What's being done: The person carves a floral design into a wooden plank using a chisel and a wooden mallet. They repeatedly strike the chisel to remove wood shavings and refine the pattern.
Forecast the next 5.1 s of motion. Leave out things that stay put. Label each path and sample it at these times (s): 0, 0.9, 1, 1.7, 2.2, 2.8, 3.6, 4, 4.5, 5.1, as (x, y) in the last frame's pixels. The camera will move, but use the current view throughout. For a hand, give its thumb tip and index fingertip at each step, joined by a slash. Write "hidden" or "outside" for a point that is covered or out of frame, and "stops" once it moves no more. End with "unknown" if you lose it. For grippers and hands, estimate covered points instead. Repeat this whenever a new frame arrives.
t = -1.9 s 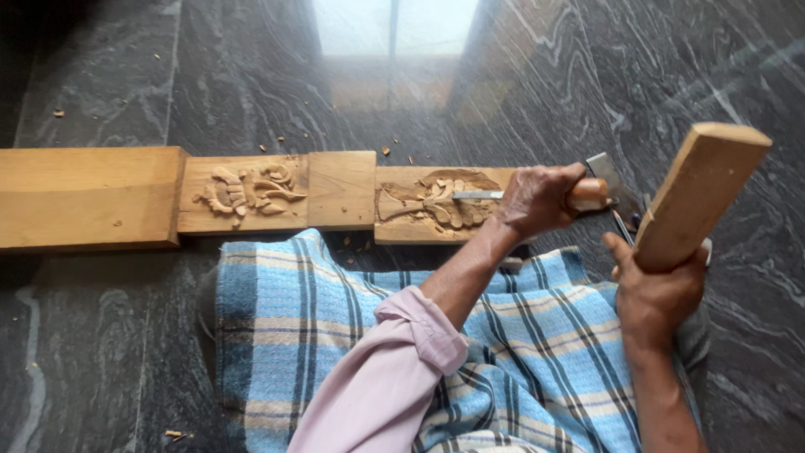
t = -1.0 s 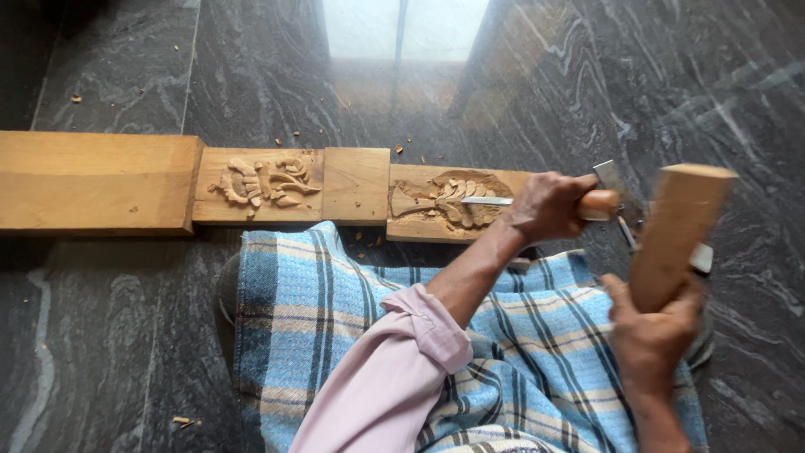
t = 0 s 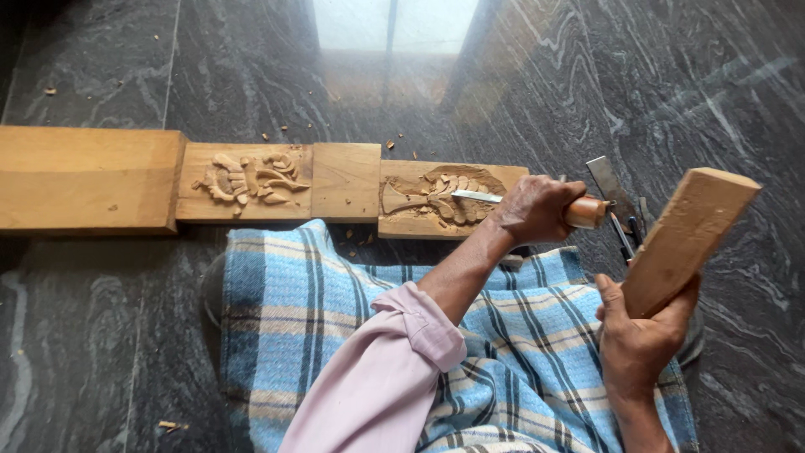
wooden block mallet: (688, 242) (672, 239) (675, 241) (623, 241) (614, 240) (665, 204) (700, 209) (633, 215) (626, 229) (644, 248)
wooden-handled chisel: (531, 205) (534, 205) (532, 205) (519, 211) (510, 204) (535, 207) (531, 197) (530, 196) (528, 202) (524, 206)
left hand: (570, 219)/(575, 206) (574, 220)/(576, 208) (577, 219)/(579, 206) (561, 231)/(585, 202) (542, 222)/(559, 206) (565, 224)/(576, 207) (569, 204)/(571, 190) (567, 205)/(570, 188) (563, 212)/(568, 199) (555, 224)/(572, 204)
right hand: (600, 277)/(663, 259) (601, 278)/(678, 252) (602, 279)/(679, 253) (576, 284)/(660, 252) (571, 283)/(649, 246) (606, 240)/(660, 210) (628, 254)/(714, 229) (588, 266)/(662, 226) (577, 274)/(653, 230) (579, 288)/(673, 263)

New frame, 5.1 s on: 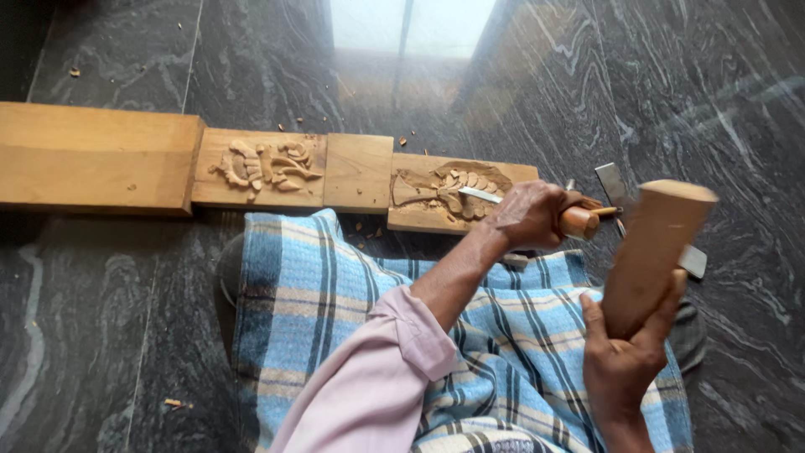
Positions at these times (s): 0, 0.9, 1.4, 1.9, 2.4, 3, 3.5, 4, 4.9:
wooden block mallet: (654, 258) (643, 263) (595, 245) (534, 218) (544, 217) stops
wooden-handled chisel: (533, 210) (528, 209) (467, 120) (417, 179) (456, 229) (448, 109) (461, 115) (461, 119) (459, 122)
left hand: (563, 230)/(582, 210) (553, 230)/(572, 217) (484, 103)/(494, 76) (452, 182)/(447, 169) (469, 237)/(465, 226) (474, 58)/(469, 58) (491, 69)/(487, 79) (485, 74)/(482, 89) (484, 82)/(483, 93)
right hand: (586, 294)/(684, 275) (581, 304)/(678, 278) (557, 293)/(617, 255) (520, 254)/(531, 240) (528, 246)/(537, 241) (523, 247)/(533, 233) stops

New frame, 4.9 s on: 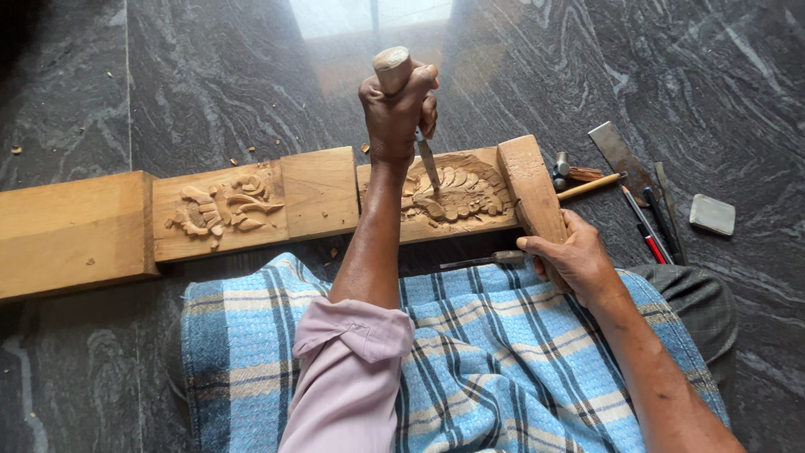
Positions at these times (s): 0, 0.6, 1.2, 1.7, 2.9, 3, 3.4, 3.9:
wooden block mallet: (533, 196) (538, 128) (546, 20) (573, 153) (621, 81) (627, 65) (631, 35) outside
wooden-handled chisel: (414, 122) (442, 112) (432, 107) (419, 110) (423, 132) (419, 132) (423, 128) (427, 126)
left hand: (430, 71)/(434, 82) (477, 63)/(470, 71) (447, 61)/(446, 63) (432, 44)/(434, 71) (443, 91)/(440, 88) (435, 87)/(433, 84) (442, 87)/(437, 81) (449, 81)/(444, 87)
right hand: (520, 239)/(531, 218) (634, 9)/(643, 11) (546, 75)/outside (549, 206)/(571, 189) (560, 143)/(618, 103) (562, 130)/(627, 79) (556, 92)/(625, 20) (503, 44)/outside

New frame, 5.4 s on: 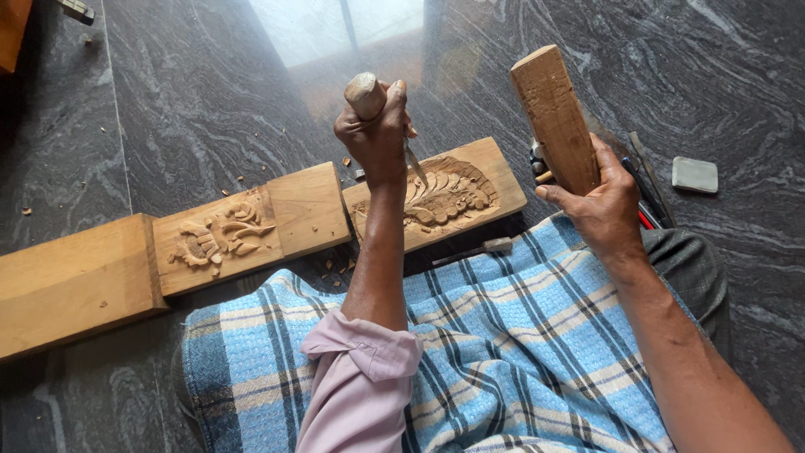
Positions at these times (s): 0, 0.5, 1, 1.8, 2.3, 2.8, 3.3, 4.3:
wooden block mallet: (556, 123) (553, 123) (558, 124) (560, 125) (558, 125) (549, 42) (458, 74) (577, 130)
wooden-handled chisel: (392, 133) (413, 124) (418, 104) (413, 122) (429, 140) (421, 137) (417, 142) (425, 123)
left hand: (397, 85)/(395, 88) (442, 83)/(432, 79) (457, 73)/(445, 51) (441, 80)/(436, 78) (459, 112)/(461, 103) (449, 109)/(449, 98) (446, 108)/(445, 98) (474, 80)/(461, 81)
right hand: (536, 189)/(573, 133) (534, 190)/(570, 132) (536, 189)/(570, 134) (537, 190)/(571, 136) (535, 189)/(570, 136) (523, 102)/(564, 28) (513, 95)/(506, 44) (544, 197)/(601, 134)

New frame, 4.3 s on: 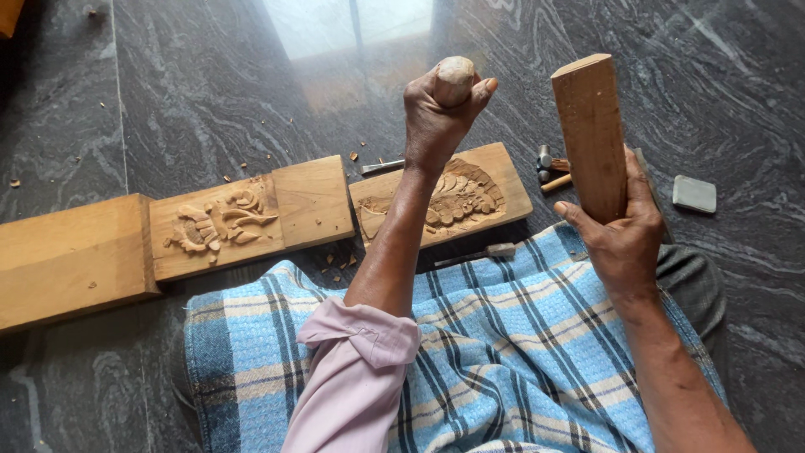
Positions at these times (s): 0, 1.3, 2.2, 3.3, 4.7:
wooden block mallet: (592, 141) (623, 63) (574, 88) (567, 152) (557, 153)
wooden-handled chisel: (443, 123) (448, 134) (402, 107) (436, 122) (418, 119)
left hand: (495, 84)/(482, 84) (483, 104)/(482, 103) (412, 68)/(409, 67) (473, 78)/(460, 76) (451, 64)/(446, 64)
right hand: (555, 205)/(616, 147) (558, 131)/(601, 82) (550, 165)/(622, 80) (545, 215)/(597, 147) (538, 215)/(602, 143)

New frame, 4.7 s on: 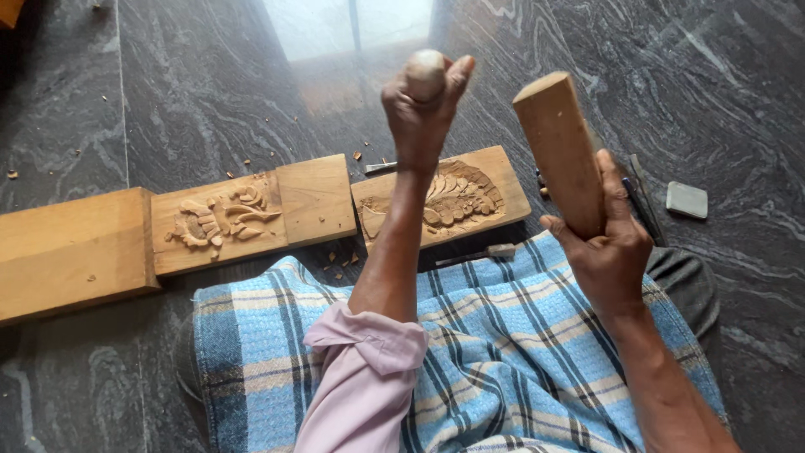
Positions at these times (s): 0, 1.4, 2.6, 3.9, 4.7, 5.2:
wooden block mallet: (561, 157) (597, 84) (536, 59) (597, 125) (607, 179) (534, 187)
wooden-handled chisel: (425, 120) (399, 102) (442, 129) (452, 129) (470, 128) (323, 178)
left hand: (460, 66)/(454, 66) (418, 64)/(419, 63) (480, 95)/(477, 88) (503, 96)/(493, 99) (524, 94)/(505, 74) (386, 163)/(373, 169)
right hand: (541, 217)/(606, 149) (570, 151)/(639, 84) (540, 133)/(566, 46) (561, 194)/(640, 131) (577, 232)/(611, 190) (533, 238)/(555, 207)

